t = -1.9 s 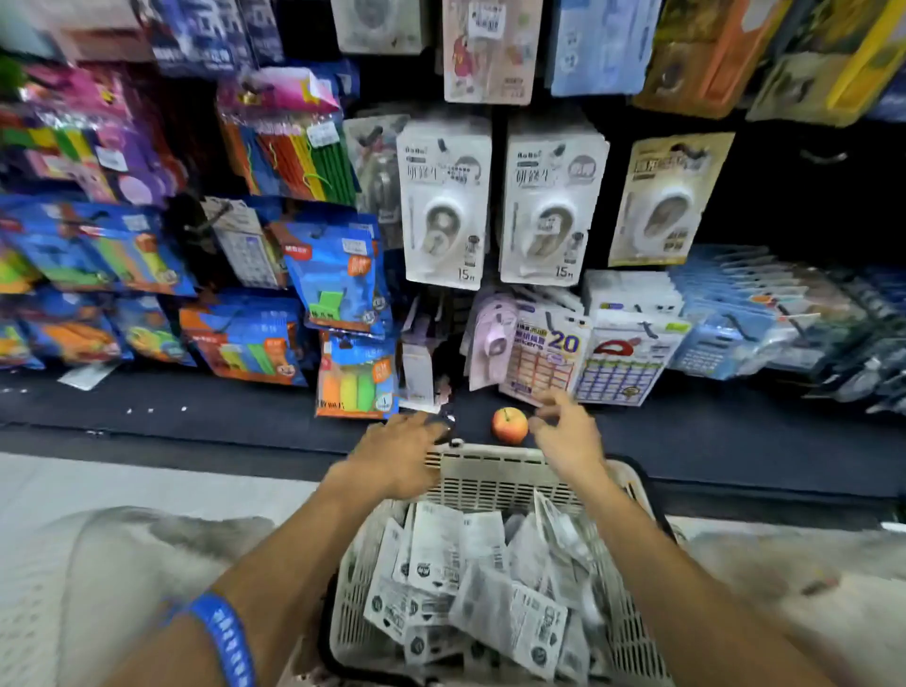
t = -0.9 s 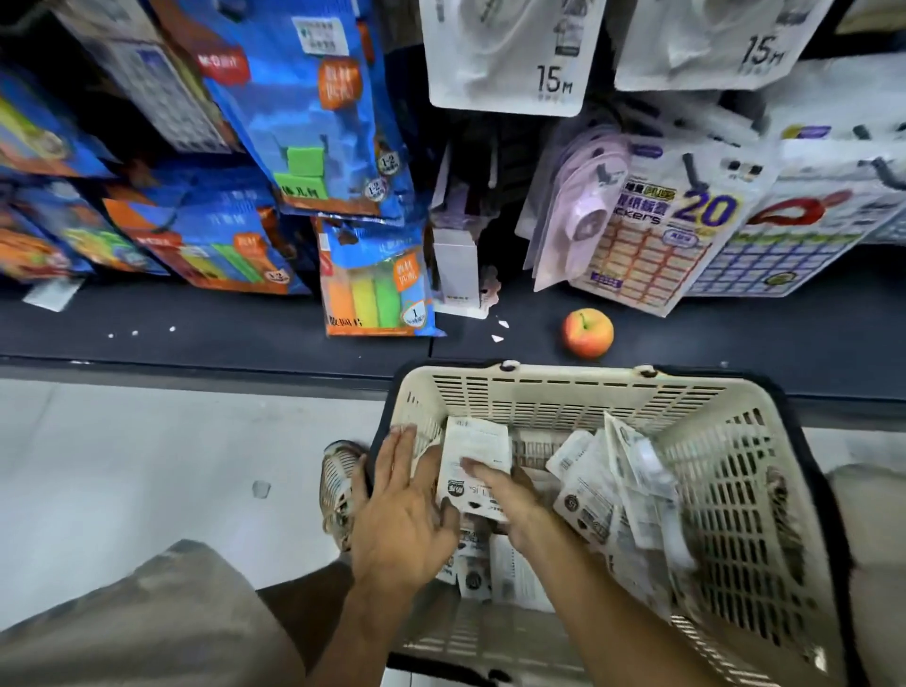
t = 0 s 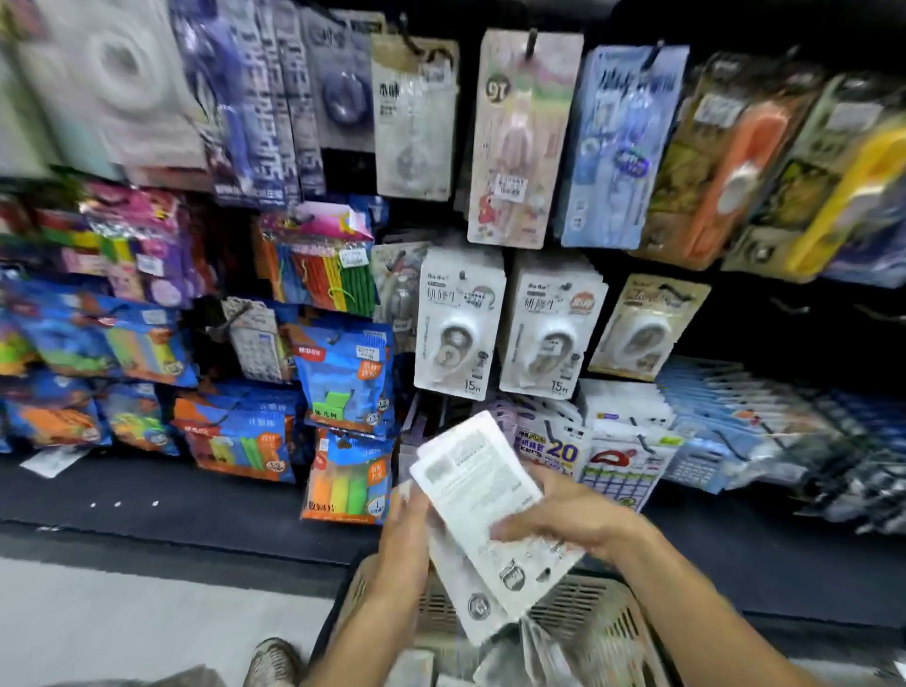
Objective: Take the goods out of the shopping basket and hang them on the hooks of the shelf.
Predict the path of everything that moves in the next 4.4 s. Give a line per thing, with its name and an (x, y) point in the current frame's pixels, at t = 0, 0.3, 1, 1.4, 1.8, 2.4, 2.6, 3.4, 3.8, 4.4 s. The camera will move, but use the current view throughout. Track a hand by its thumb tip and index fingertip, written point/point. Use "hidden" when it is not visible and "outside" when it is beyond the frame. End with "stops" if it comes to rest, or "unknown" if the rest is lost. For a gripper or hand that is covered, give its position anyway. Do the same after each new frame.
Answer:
yellow correction tape pack: (470, 581) (586, 272) (567, 435) (566, 468) (577, 462) (707, 362) (691, 359) hidden hidden hidden
yellow correction tape pack: hidden hidden (473, 391) (479, 395) (514, 387) (542, 381) (537, 378) (663, 383) (656, 373) (639, 347)
white correction tape pack: (493, 507) (579, 342) (630, 350) (602, 318) (576, 288) (547, 256) (544, 259) (559, 345) (560, 350) (566, 360)
left hand: (430, 459)/(456, 471) (466, 337)/(511, 368) (539, 403)/(540, 371) (564, 418)/(538, 368) (605, 434)/(572, 359) (603, 367)/(565, 310) (601, 372)/(563, 313) (579, 361)/(567, 308) (578, 363)/(567, 314) (570, 366)/(563, 310)
right hand: (500, 531)/(491, 478) (564, 408)/(584, 328) (628, 375)/(613, 333) (560, 413)/(569, 358) (593, 392)/(602, 391) (740, 375)/(739, 379) (730, 388)/(755, 366) (735, 379)/(737, 375) (732, 398)/(761, 359) (594, 382)/(619, 341)

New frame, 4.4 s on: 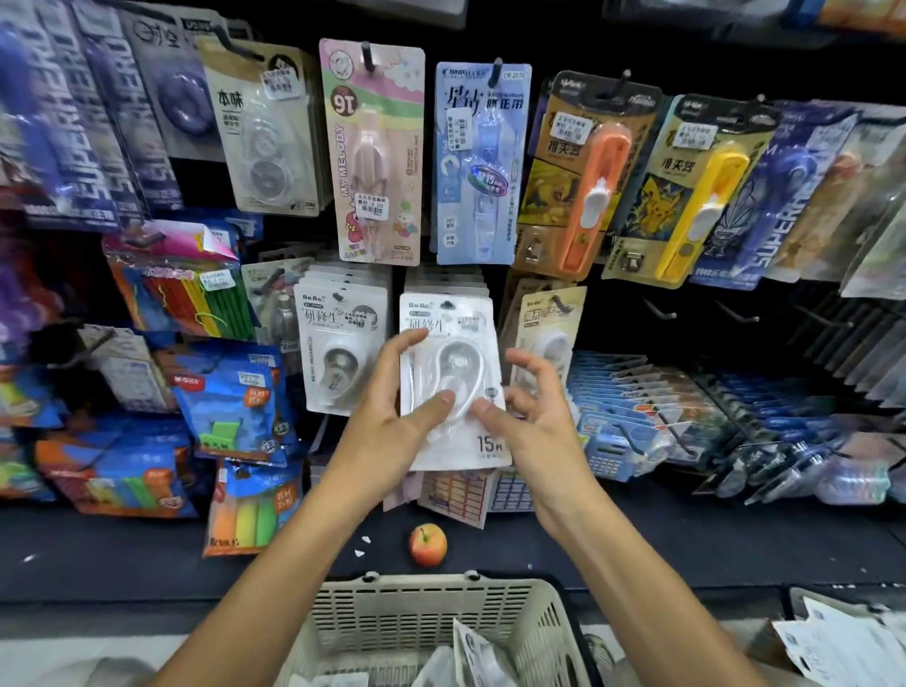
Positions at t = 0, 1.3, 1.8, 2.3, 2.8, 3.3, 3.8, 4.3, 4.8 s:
white correction tape pack: (453, 380) (439, 415) stops
yellow correction tape pack: hidden hidden hidden hidden hidden (417, 685) outside outside outside
left hand: (444, 392)/(433, 335) outside (375, 654)/outside outside outside outside outside outside outside
right hand: (472, 406)/(495, 362) outside/(480, 654) outside/(393, 680) outside outside outside outside/(461, 685) outside outside

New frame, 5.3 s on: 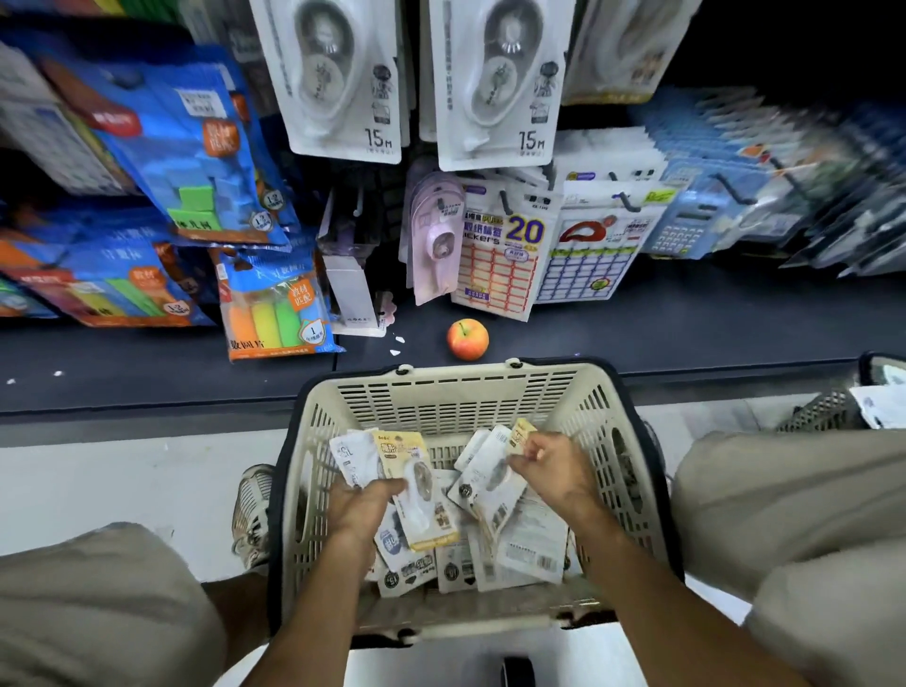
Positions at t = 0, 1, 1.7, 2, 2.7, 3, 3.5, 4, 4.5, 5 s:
white correction tape pack: (498, 68) (498, 68) (498, 68) (498, 68) (498, 68) outside outside outside outside hidden
yellow correction tape pack: (500, 479) (692, 52) outside hidden hidden hidden hidden hidden hidden hidden
yellow correction tape pack: (416, 487) outside outside outside hidden hidden hidden hidden hidden hidden
white correction tape pack: (371, 489) (400, 59) (470, 42) (504, 23) (317, 31) (300, 67) (434, 74) (383, 44) (332, 66) (288, 33)
left hand: (406, 486)/(381, 473) (509, 91)/(479, 60) outside outside outside outside (493, 39)/outside (478, 71)/(444, 2) outside outside
right hand: (508, 455)/(528, 469) outside outside outside (509, 118)/outside (490, 69)/outside outside outside outside/(595, 26) (584, 66)/(565, 60)

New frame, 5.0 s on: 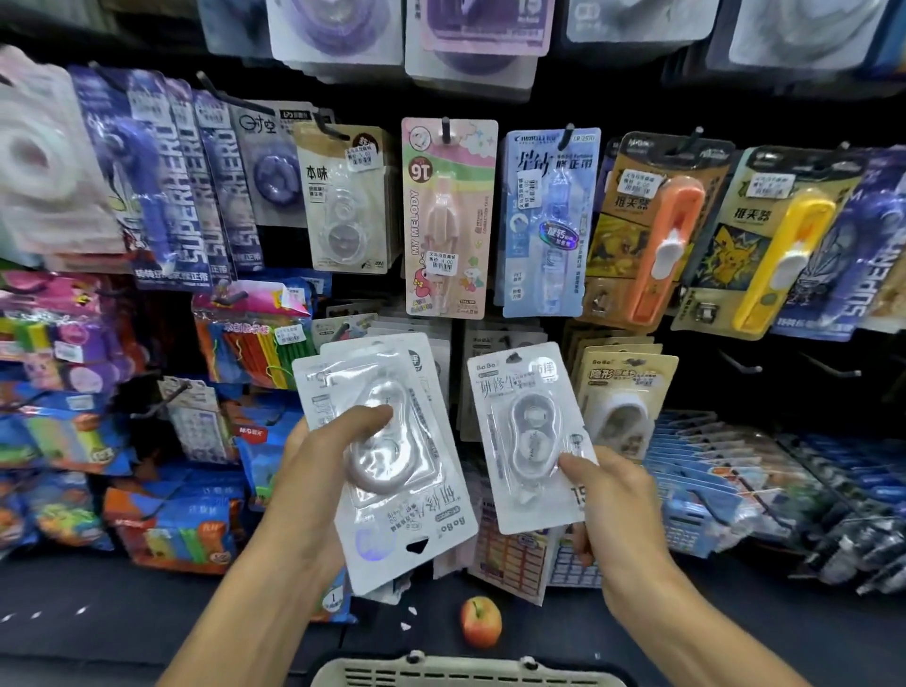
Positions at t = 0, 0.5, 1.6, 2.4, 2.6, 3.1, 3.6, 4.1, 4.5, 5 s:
white correction tape pack: (532, 436) (506, 351) (506, 351) (506, 351) (506, 351) hidden hidden hidden hidden hidden
white correction tape pack: hidden (537, 428) (511, 451) (501, 551) (498, 488) (514, 434) (529, 401) (546, 367) hidden hidden
white correction tape pack: (385, 460) (458, 512) (423, 506) (384, 476) (376, 464) (373, 440) (482, 404) (493, 425) (503, 442) (500, 459)
left hand: (393, 412)/(377, 386) (480, 477)/(475, 436) (456, 449)/(447, 427) (432, 489)/(425, 433) (402, 423)/(389, 397) (365, 397)/(357, 384) (452, 441)/(437, 415) (454, 449)/(457, 432) (440, 460)/(430, 386) (447, 484)/(439, 402)
right hand: (558, 459)/(544, 459) (506, 444)/(502, 476) (538, 417)/(575, 368) (540, 539)/(550, 535) (525, 481)/(530, 496) (540, 441)/(559, 442) (541, 421)/(539, 405) (499, 448)/(498, 411) (532, 469)/(527, 467) (527, 489)/(571, 428)

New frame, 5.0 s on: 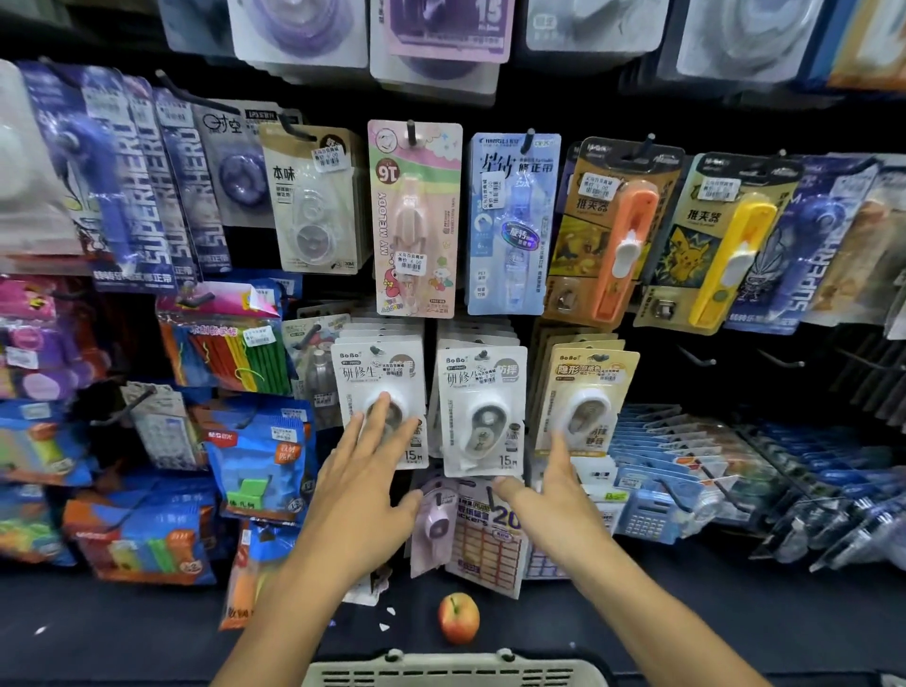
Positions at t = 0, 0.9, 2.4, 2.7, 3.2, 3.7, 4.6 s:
left hand: (420, 481)/(411, 401) (426, 686)/(438, 601) outside outside outside outside outside
right hand: (499, 483)/(541, 423) (529, 620)/(499, 585) outside outside outside outside outside

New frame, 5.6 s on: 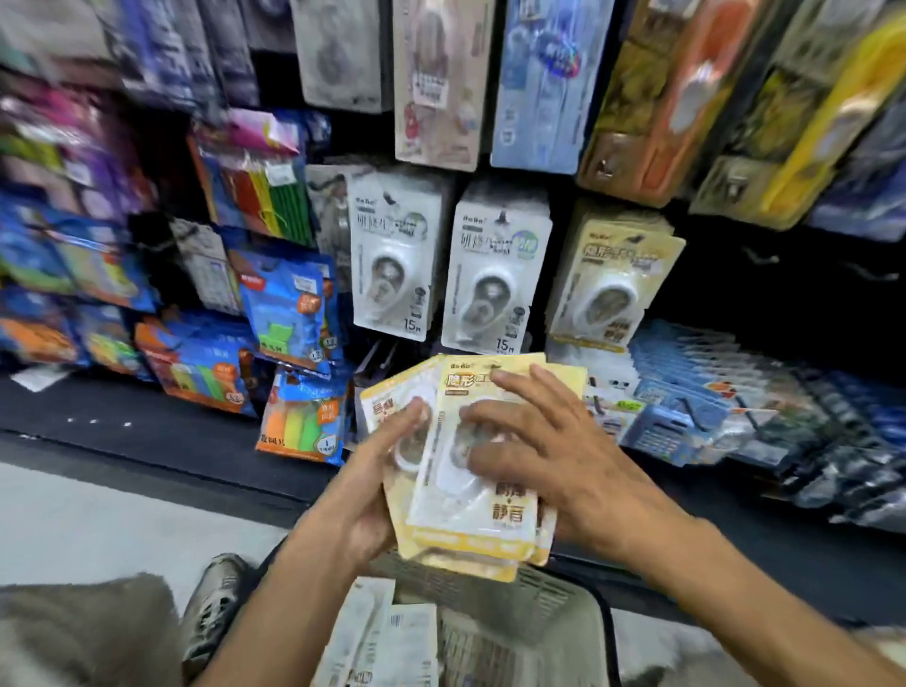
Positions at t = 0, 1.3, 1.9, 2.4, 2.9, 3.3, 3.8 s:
yellow correction tape pack: (478, 453) (630, 289) hidden hidden hidden hidden hidden
yellow correction tape pack: (563, 390) (535, 335) (651, 305) (628, 284) (634, 276) hidden hidden
yellow correction tape pack: hidden (501, 427) (558, 333) (559, 318) (582, 327) (632, 314) (641, 261)
yellow correction tape pack: (403, 439) (435, 294) (486, 328) (485, 328) (505, 339) (466, 317) (522, 358)
left hand: (445, 425)/(465, 421) (516, 352)/(490, 298) (518, 334)/(504, 289) (514, 332)/(505, 290) (538, 352)/(527, 304) (499, 322)/(485, 283) (548, 407)/(520, 316)
right hand: (485, 494)/(467, 451) (630, 330)/(640, 324) (647, 314)/(649, 299) (601, 337)/(627, 319) (583, 350)/(562, 354) (672, 278)/(664, 311) (522, 360)/(540, 274)

